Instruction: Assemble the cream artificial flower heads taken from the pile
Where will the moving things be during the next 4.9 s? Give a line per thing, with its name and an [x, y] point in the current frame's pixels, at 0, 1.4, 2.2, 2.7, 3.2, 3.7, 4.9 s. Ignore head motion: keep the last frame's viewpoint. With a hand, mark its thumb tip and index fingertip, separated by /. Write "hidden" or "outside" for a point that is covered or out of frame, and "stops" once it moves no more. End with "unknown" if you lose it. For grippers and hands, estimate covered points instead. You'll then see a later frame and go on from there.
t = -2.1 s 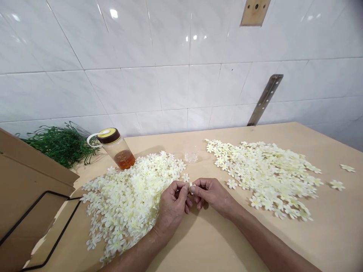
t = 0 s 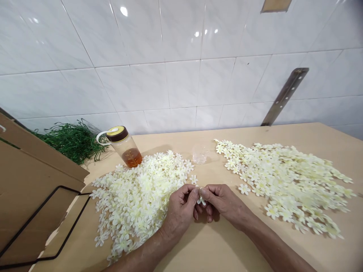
cream artificial flower head: [201, 199] [208, 200] [199, 190] [200, 191] [200, 194] stops
left hand: [200, 189]/[202, 197] [205, 199]/[206, 204] [196, 189]/[196, 193] [196, 188]/[197, 193] [195, 188]/[199, 195] [195, 187]/[196, 197] [197, 190]/[200, 197]
right hand: [201, 189]/[206, 207] [207, 176]/[208, 186] [201, 190]/[202, 199] [200, 193]/[202, 201] [200, 193]/[208, 203] [212, 178]/[214, 192] [201, 196]/[209, 202]

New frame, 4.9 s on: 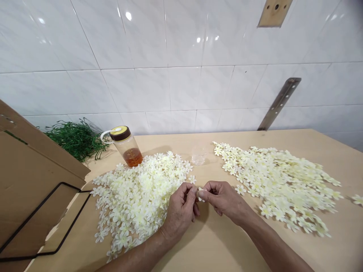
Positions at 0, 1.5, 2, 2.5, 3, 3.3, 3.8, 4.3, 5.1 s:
cream artificial flower head: [200, 193] [199, 194] [198, 195] [200, 198] [204, 196] [203, 198] [201, 193] [200, 194] [210, 190]
left hand: [196, 188]/[198, 196] [193, 188]/[194, 196] [195, 190]/[195, 196] [196, 190]/[195, 197] [197, 190]/[200, 198] [199, 191]/[197, 197] [199, 191]/[196, 193] [201, 195]/[198, 196] [198, 195]/[198, 195]
right hand: [199, 195]/[207, 201] [202, 188]/[201, 196] [199, 191]/[201, 200] [199, 193]/[204, 203] [203, 186]/[212, 201] [202, 188]/[212, 203] [212, 177]/[217, 190] [202, 192]/[204, 204] [209, 182]/[216, 196]

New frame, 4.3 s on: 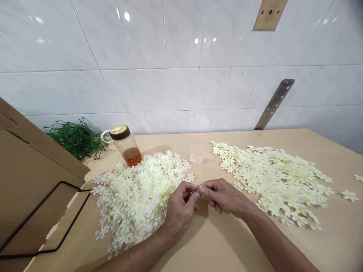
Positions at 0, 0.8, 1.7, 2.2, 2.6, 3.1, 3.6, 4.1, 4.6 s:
cream artificial flower head: [199, 191] [208, 187] hidden hidden hidden hidden hidden hidden hidden
cream artificial flower head: [238, 186] hidden hidden [238, 184] [227, 185] [208, 196] [208, 194] [204, 199] [205, 192]
left hand: [199, 192]/[197, 193] [197, 192]/[196, 192] [191, 196]/[197, 189] [208, 212]/[217, 216] [209, 208]/[211, 203] [205, 192]/[201, 198] [206, 190]/[200, 197] [205, 192]/[203, 201] [203, 191]/[203, 198]
right hand: [200, 189]/[202, 201] [207, 179]/[214, 193] [224, 170]/[223, 171] [238, 187]/[236, 183] [226, 185]/[228, 188] [209, 205]/[203, 191] [206, 204]/[200, 190] [209, 198]/[208, 204] [208, 200]/[203, 189]

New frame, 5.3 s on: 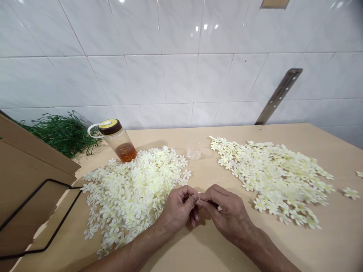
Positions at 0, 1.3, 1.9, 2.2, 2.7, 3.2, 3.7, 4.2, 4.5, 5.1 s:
cream artificial flower head: [199, 198] [200, 195] [204, 197] [207, 192] [202, 191] [201, 196] [201, 194] [205, 201] [202, 198] [202, 202]
left hand: [203, 193]/[200, 203] [199, 193]/[198, 195] [201, 200]/[204, 199] [199, 196]/[201, 194] [199, 193]/[199, 193] [197, 192]/[197, 197] [198, 193]/[200, 196] [199, 199]/[201, 200] [199, 198]/[201, 202] [199, 195]/[199, 198]
right hand: [204, 202]/[199, 204] [206, 192]/[202, 197] [202, 200]/[201, 207] [206, 192]/[204, 201] [203, 195]/[201, 195] [206, 196]/[200, 197] [203, 192]/[201, 197] [208, 194]/[203, 200] [203, 197]/[200, 205] [206, 192]/[203, 205]

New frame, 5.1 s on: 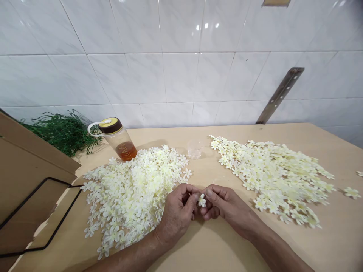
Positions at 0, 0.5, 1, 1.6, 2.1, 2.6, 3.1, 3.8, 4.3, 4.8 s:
left hand: [199, 194]/[200, 196] [200, 195]/[202, 197] [200, 191]/[198, 195] [202, 191]/[200, 201] [204, 192]/[206, 203] [202, 192]/[204, 205] [200, 188]/[201, 202] [201, 191]/[201, 206] [200, 190]/[202, 202] [203, 194]/[204, 206]
right hand: [206, 191]/[203, 204] [202, 198]/[205, 204] [203, 197]/[201, 198] [202, 202]/[200, 197] [209, 196]/[199, 189] [208, 200]/[206, 203] [209, 199]/[201, 185] [205, 201]/[210, 208] [208, 200]/[200, 193] [208, 200]/[200, 200]

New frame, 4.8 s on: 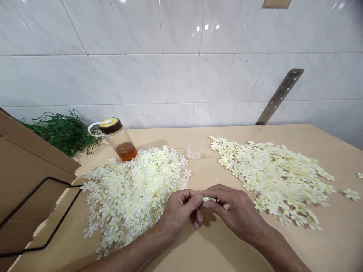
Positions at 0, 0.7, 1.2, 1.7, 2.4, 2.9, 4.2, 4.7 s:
cream artificial flower head: [207, 199] [204, 198] [202, 198] [204, 195] [202, 198] [202, 195] stops
left hand: [203, 195]/[204, 206] [202, 193]/[203, 204] [201, 192]/[203, 203] [201, 192]/[202, 202] [200, 192]/[204, 203] [200, 191]/[202, 202] [205, 197]/[199, 197] [204, 197]/[199, 200]
right hand: [208, 201]/[200, 200] [206, 201]/[200, 200] [206, 196]/[204, 212] [204, 199]/[200, 190] [206, 198]/[199, 200] [208, 197]/[206, 198] [207, 190]/[208, 203] [211, 184]/[212, 198]

